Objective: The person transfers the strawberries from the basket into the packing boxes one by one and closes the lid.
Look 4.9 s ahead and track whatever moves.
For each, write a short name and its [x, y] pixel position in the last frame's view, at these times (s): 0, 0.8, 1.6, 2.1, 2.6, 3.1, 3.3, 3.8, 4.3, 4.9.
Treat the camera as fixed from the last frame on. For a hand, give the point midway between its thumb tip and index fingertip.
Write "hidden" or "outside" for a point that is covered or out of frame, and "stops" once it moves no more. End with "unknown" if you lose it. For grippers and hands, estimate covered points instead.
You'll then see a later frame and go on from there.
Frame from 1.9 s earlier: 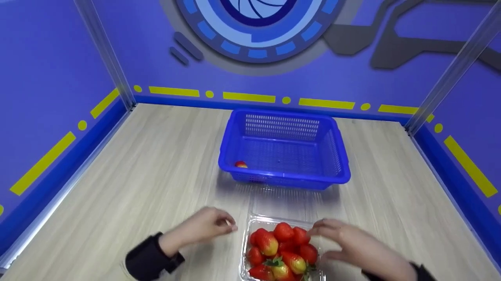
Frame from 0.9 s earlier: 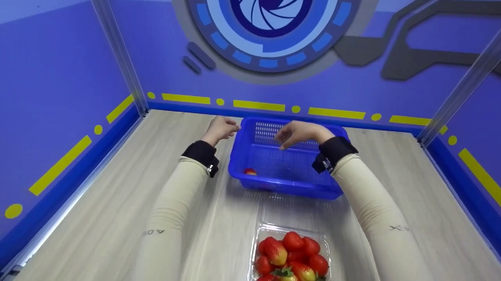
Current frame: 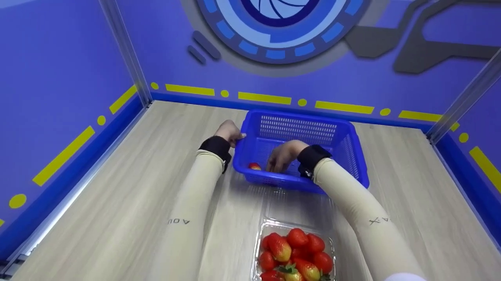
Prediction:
red strawberry with green leaves: hidden [286, 156] [300, 160] [304, 211] [304, 247] [303, 254] stops
left hand: [246, 141] [246, 133] [253, 143] [258, 180] [259, 222] [261, 245] [259, 249] [260, 227] [254, 136] [245, 128]
right hand: [275, 177] [288, 161] [301, 164] [303, 216] [304, 252] [305, 260] [304, 260] [307, 234] [304, 151] [273, 145]

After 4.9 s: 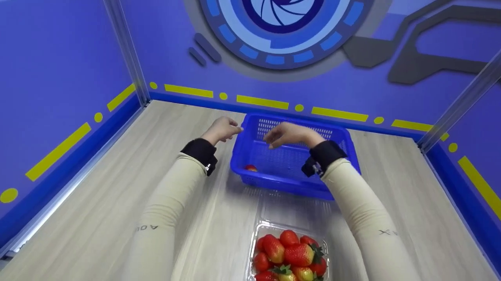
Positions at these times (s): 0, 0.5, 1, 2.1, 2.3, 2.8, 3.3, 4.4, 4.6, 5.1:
red strawberry with green leaves: [250, 169] [250, 169] [250, 167] [255, 167] [264, 166] [283, 151] [301, 184] [271, 264] stops
left hand: [243, 130] [245, 145] [243, 145] [243, 144] [244, 145] [249, 130] [262, 175] [257, 247] [257, 247] [255, 227]
right hand: [270, 148] [259, 163] [253, 173] [257, 174] [264, 170] [281, 158] [298, 189] [272, 271] [269, 273] [287, 246]

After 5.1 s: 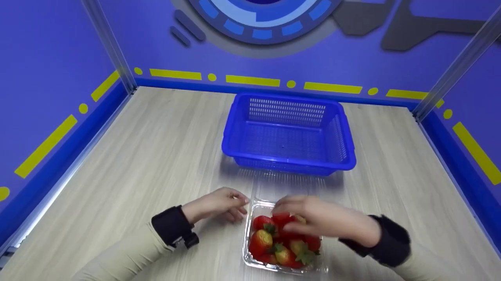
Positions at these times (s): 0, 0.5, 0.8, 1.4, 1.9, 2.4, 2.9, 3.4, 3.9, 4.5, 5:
clear plastic clamshell box: [285, 232] [285, 232] [285, 232] [283, 239] [283, 243] [281, 212] [283, 197] [284, 197] [284, 197] [283, 199] [283, 194]
left hand: [251, 206] [254, 191] [258, 191] [258, 199] [257, 198] [260, 177] [261, 171] [259, 172] [258, 183] [258, 190] [256, 186]
right hand: [282, 223] [330, 196] [320, 200] [315, 206] [317, 208] [319, 187] [321, 178] [322, 180] [325, 188] [316, 203] [313, 205]

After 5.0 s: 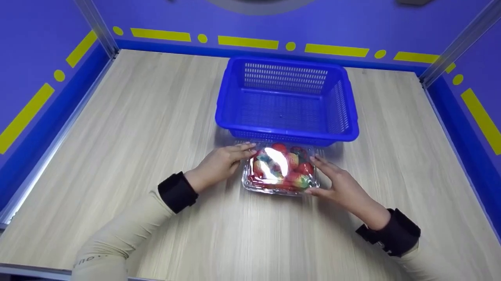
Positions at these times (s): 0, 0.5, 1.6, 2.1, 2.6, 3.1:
left hand: [252, 158] [243, 169] [251, 191] [248, 178] [287, 186] unknown

